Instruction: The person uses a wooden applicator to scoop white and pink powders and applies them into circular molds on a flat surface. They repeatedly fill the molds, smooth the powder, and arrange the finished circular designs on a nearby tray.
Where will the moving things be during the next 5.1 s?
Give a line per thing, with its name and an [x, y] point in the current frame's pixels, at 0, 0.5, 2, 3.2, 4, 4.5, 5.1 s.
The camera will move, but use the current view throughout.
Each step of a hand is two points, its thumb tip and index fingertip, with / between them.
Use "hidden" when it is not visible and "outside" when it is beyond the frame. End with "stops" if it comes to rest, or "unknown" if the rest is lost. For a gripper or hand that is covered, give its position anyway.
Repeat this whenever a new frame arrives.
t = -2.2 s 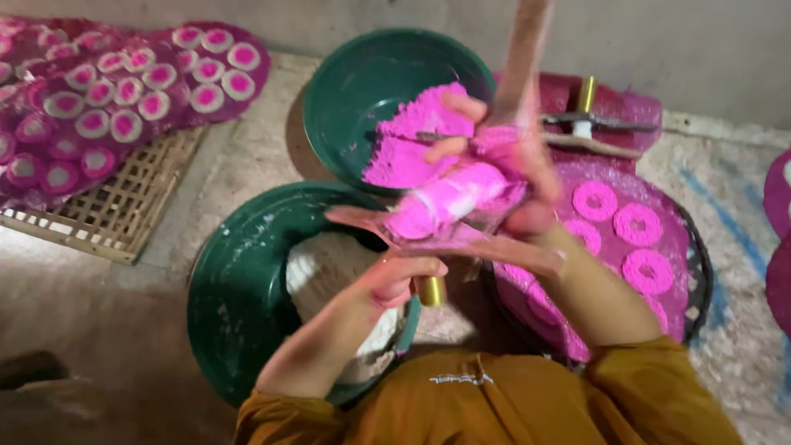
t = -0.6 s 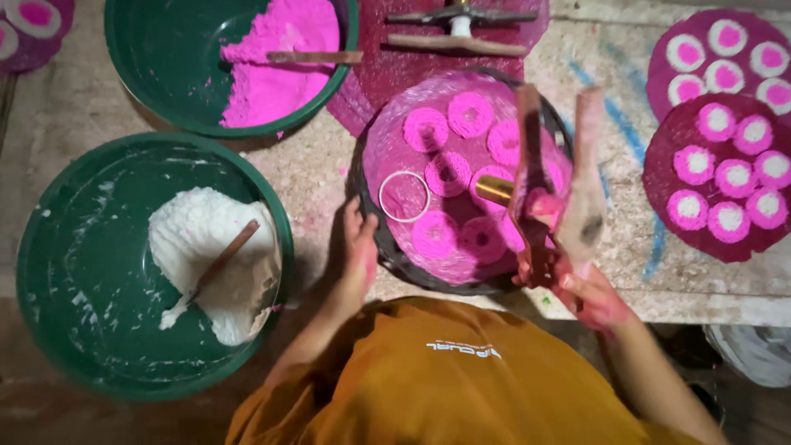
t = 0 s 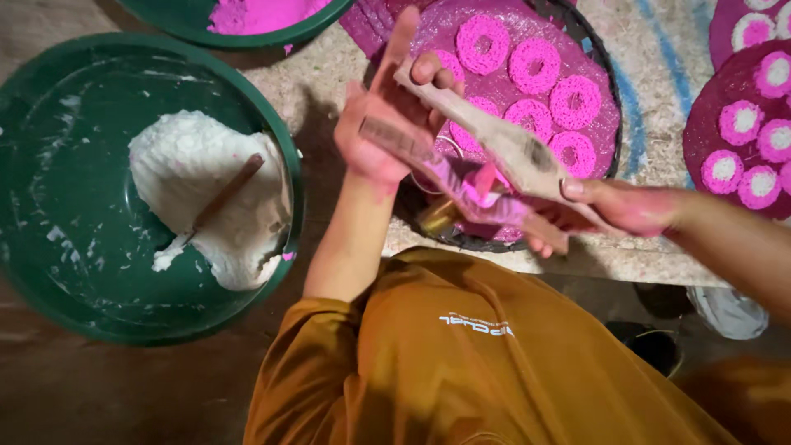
wooden press with brass nozzle and pink dough: [494, 173] [463, 154] [499, 95] [661, 147] [589, 128] [534, 122] [546, 129]
white ring mold: [435, 167] [435, 167] [435, 167] [435, 167] [435, 167] [409, 176] [415, 169]
left hand: [343, 90]/[407, 38] [331, 85]/[355, 80] [430, 160]/[407, 114] [383, 128]/[360, 91] [395, 192]/[373, 157] [420, 192]/[394, 118] [422, 195]/[399, 117]
right hand: [567, 182]/[523, 226] [512, 162]/[507, 204] [553, 152]/[513, 128] [687, 225]/[629, 192] [620, 202]/[570, 184] [612, 167]/[536, 174] [615, 178]/[539, 176]

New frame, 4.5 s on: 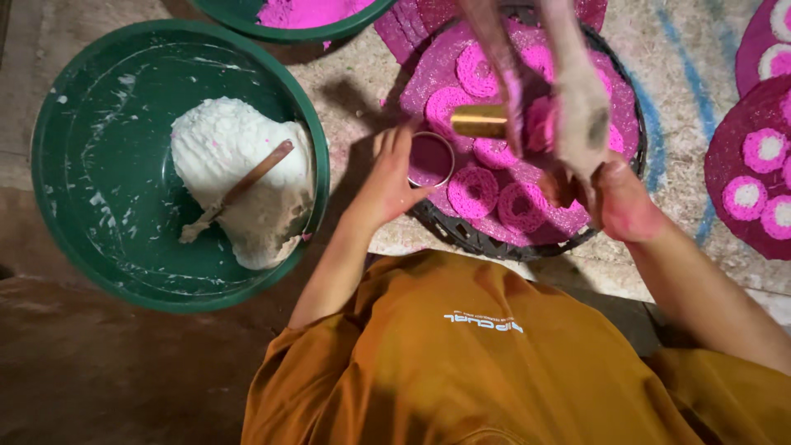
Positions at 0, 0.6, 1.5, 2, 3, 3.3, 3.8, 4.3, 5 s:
wooden press with brass nozzle and pink dough: [550, 124] [562, 131] [441, 141] [431, 129] [581, 123] [605, 136] [614, 139] [708, 62] outside
white ring mold: [428, 159] [433, 160] [424, 163] [424, 163] [431, 161] [433, 162] [431, 163] [389, 171] [383, 189]
left hand: [435, 189]/[417, 116] [437, 192]/[421, 115] [314, 91]/[351, 104] [303, 63]/[341, 84] [435, 180]/[452, 150] [438, 182]/[454, 158] [441, 197]/[424, 125] [401, 205]/[369, 137] [404, 213]/[366, 157]
right hand: [622, 167]/[549, 175] [625, 179]/[552, 178] [478, 151]/[502, 184] [463, 141]/[473, 143] [632, 164]/[576, 163] [646, 185]/[592, 185] [648, 188]/[593, 194] [726, 101]/[673, 115] [639, 9]/outside

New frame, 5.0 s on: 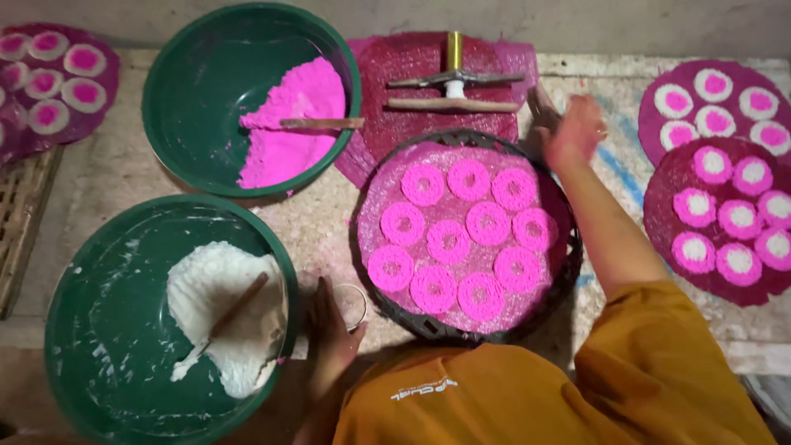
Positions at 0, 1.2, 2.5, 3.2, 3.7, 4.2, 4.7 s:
wooden press with brass nozzle and pink dough: [550, 121] [531, 153] stops
wooden press with dark handle and white plunger: [454, 89] [428, 237] [453, 259] [470, 216] [451, 206] [418, 196] [444, 164]
white ring mold: [345, 305] hidden [314, 302] [314, 302] [314, 302] hidden hidden
left hand: [368, 324]/[325, 279] [294, 190]/[330, 191] [355, 203]/[373, 216] [376, 156]/[393, 171] [359, 142]/[379, 157] [322, 144]/[340, 158] [359, 101]/[368, 118]
right hand: [539, 132]/[570, 99] [454, 245]/[461, 284] [471, 274]/[484, 292] [484, 233]/[493, 232] [465, 221]/[467, 229] [427, 208]/[437, 214] [466, 180]/[472, 210]

